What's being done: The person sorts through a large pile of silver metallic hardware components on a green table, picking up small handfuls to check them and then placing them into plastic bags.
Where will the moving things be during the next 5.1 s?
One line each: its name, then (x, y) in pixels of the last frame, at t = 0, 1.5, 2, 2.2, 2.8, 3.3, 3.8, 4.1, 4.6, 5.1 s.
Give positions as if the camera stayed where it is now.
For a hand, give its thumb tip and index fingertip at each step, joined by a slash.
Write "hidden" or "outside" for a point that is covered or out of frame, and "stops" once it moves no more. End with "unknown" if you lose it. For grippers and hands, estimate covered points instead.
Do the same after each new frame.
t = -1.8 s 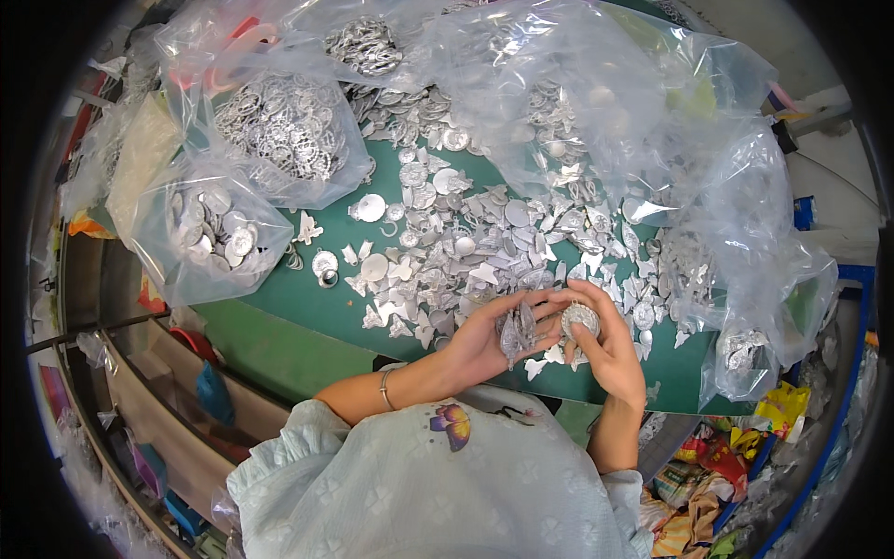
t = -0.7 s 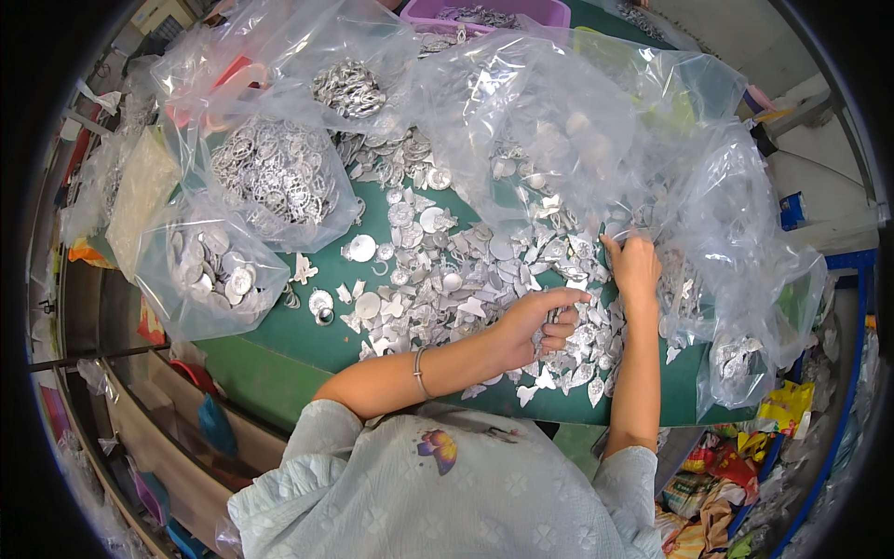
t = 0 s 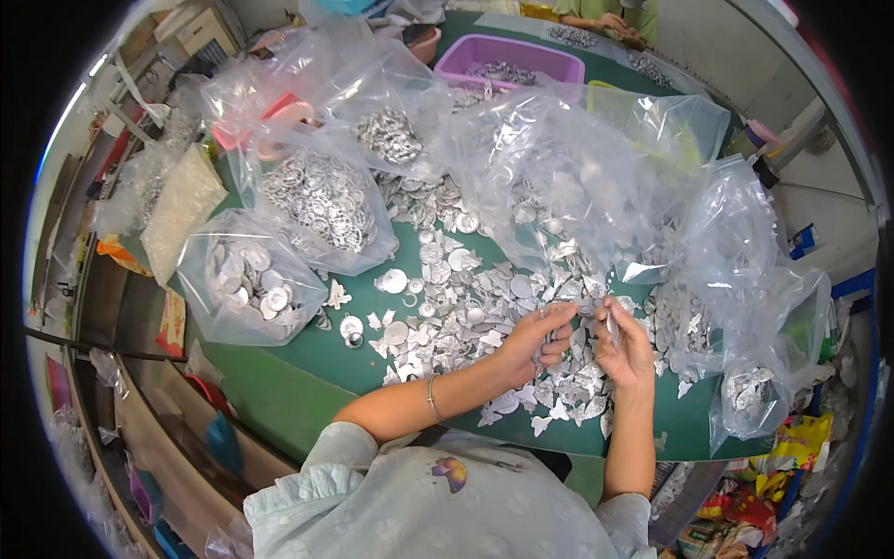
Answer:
handful of silver metal pieces: (545, 349) (472, 360) (513, 371) (521, 330) (503, 340) (512, 342) (508, 348) (519, 388) (542, 424) (423, 340)
clear plastic bag: (645, 182) (662, 160) (658, 152) stops
plain silver disc: hidden hidden hidden hidden hidden (631, 407) (631, 407) (636, 408) (592, 400) (454, 320)
left hand: (567, 312)/(576, 312) (502, 371)/(505, 343) (538, 343)/(551, 339) (532, 303)/(544, 295) (526, 311)/(541, 311) (525, 315)/(545, 305) (532, 321)/(537, 326) (556, 360)/(566, 363) (575, 389)/(571, 397) (452, 313)/(452, 321)
right hand: (613, 308)/(602, 297) (636, 235)/(634, 229) (595, 352)/(600, 342) (580, 318)/(590, 310) (598, 310)/(611, 298) (600, 370)/(611, 362) (661, 349)/(665, 346) (621, 416)/(647, 405) (592, 391)/(592, 382) (626, 376)/(623, 373)

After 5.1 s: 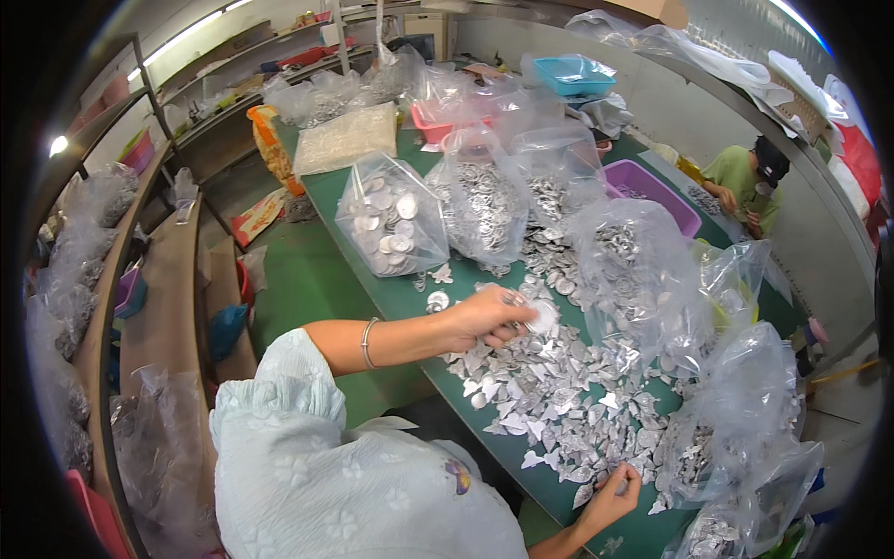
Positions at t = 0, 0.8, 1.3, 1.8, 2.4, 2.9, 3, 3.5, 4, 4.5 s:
handful of silver metal pieces: (506, 324) hidden hidden (557, 446) (547, 393) (550, 396) (545, 394) (539, 389) (542, 388) (546, 381)
embossed silver medallion: hidden hidden hidden hidden hidden (560, 381) (557, 377) (549, 374) (551, 374) (546, 366)
plain silver disc: (573, 350) (573, 350) (573, 350) (573, 350) (573, 350) (573, 350) (573, 350) (573, 350) (563, 314) (554, 379)
left hand: (538, 317)/(533, 324) (686, 408)/(678, 416) (578, 469)/(580, 478) (593, 439)/(596, 449) (580, 372)/(578, 388) (566, 349)/(590, 366) (564, 347)/(586, 364) (557, 337)/(560, 366) (547, 336)/(549, 360) (543, 329)/(547, 353)
right hand: (621, 467)/(619, 465) (617, 467)/(614, 467) (619, 470)/(617, 469) (641, 471)/(628, 476) (583, 359)/(593, 355) (601, 358)/(596, 354) (599, 344)/(596, 338) (557, 335)/(567, 330) (557, 311)/(567, 307) (549, 368)/(557, 360)

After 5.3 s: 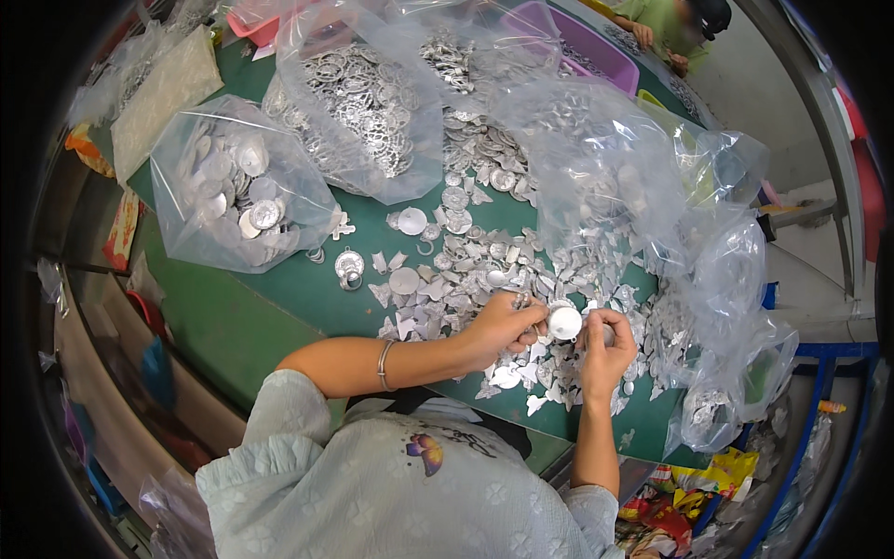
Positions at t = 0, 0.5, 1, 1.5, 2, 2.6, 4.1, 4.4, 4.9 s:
handful of silver metal pieces: (522, 303) (517, 304) (518, 308) (519, 311) (519, 310) (521, 321) (546, 357) (572, 389) (557, 413)
embossed silver medallion: (559, 310) (557, 307) (559, 311) (553, 315) (553, 316) (552, 331) (570, 369) (605, 390) (623, 401)
plain silver disc: (564, 323) (578, 325) (583, 340) hidden hidden hidden hidden hidden hidden
left hand: (547, 314)/(544, 325) (544, 314)/(540, 317) (544, 319)/(541, 320) (544, 320)/(534, 329) (545, 319)/(533, 329) (547, 334)/(534, 338) (564, 368)/(556, 372) (588, 401)/(587, 400) (568, 421)/(573, 411)
right hand: (591, 313)/(588, 313) (580, 327)/(582, 329) (581, 328)/(581, 312) (604, 317)/(602, 308) (634, 324)/(638, 312) (634, 342)/(637, 323) (637, 392)/(631, 379) (620, 390)/(623, 377) (618, 356)/(630, 353)

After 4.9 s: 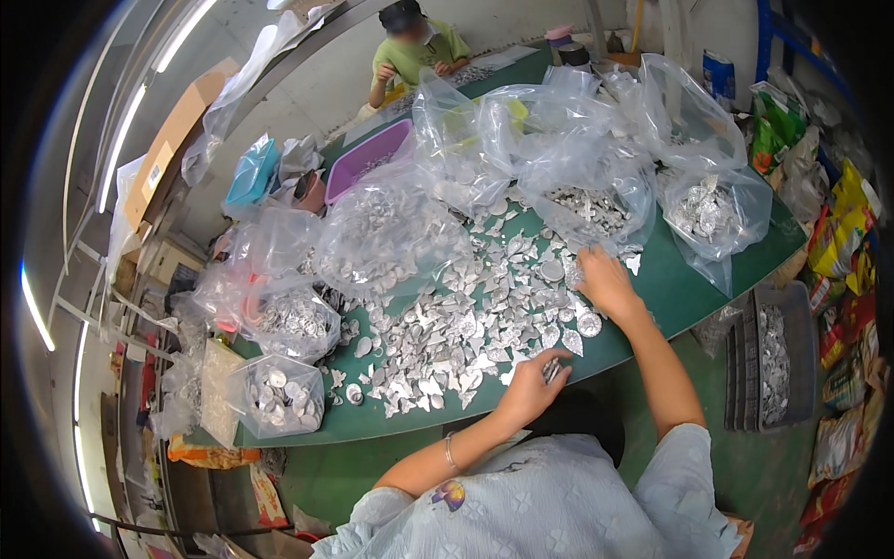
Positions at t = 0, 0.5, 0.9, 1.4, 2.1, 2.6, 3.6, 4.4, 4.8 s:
handful of silver metal pieces: (552, 370) (528, 337) (509, 310) (472, 332) (398, 404) (422, 398) (392, 435) (383, 437) (397, 411)
embossed silver medallion: (600, 305) (630, 294) (581, 319) (552, 309) hidden hidden hidden hidden hidden
shiny embossed silver pendant: (353, 393) (353, 393) (353, 393) (353, 393) (353, 393) (353, 393) (353, 393) (352, 351) (351, 355)
left hand: (569, 368)/(568, 357) (592, 328)/(576, 310) (527, 299)/(528, 301) (482, 325)/(481, 317) (389, 384)/(391, 380) (397, 380)/(410, 363) (376, 406)/(381, 401) (370, 415)/(375, 405) (388, 388)/(393, 379)
right hand: (580, 280)/(586, 267) (633, 268)/(623, 266) (589, 284)/(578, 296) (548, 277)/(534, 288) (261, 376)/(265, 380) (392, 327)/(380, 308) (380, 345)/(383, 345) (362, 339)/(363, 340) (392, 318)/(398, 300)

